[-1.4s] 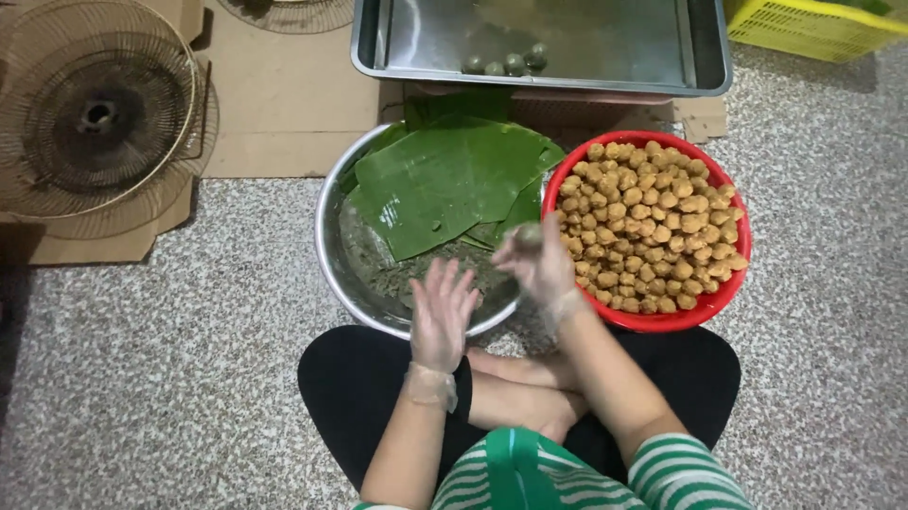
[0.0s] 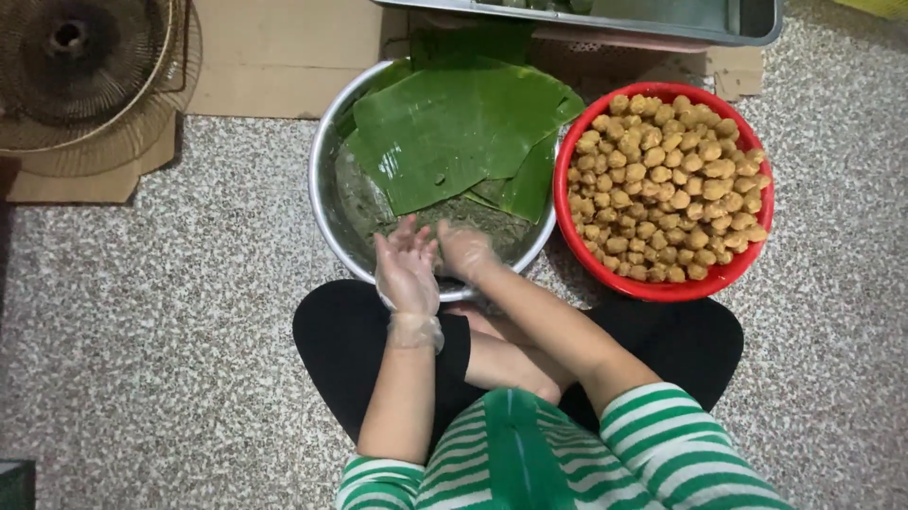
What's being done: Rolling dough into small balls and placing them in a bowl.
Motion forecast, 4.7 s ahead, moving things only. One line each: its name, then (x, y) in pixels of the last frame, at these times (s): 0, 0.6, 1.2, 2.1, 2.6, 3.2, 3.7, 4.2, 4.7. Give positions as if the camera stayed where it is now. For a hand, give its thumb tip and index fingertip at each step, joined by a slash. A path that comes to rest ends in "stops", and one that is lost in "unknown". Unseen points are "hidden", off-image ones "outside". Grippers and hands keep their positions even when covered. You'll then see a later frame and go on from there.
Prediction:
left hand: (371, 235)/(404, 236) (472, 233)/(476, 215) (472, 240)/(476, 215) (412, 261)/(430, 225) (450, 241)/(465, 223) (452, 244)/(463, 226) (448, 240)/(469, 217) (475, 245)/(485, 233) (480, 255)/(479, 234)
right hand: (435, 262)/(451, 234) (480, 269)/(465, 226) (467, 278)/(474, 257) (444, 238)/(447, 186) (431, 244)/(430, 183) (474, 231)/(472, 227) (469, 247)/(473, 225) (581, 217)/(582, 198) (542, 249)/(553, 221)

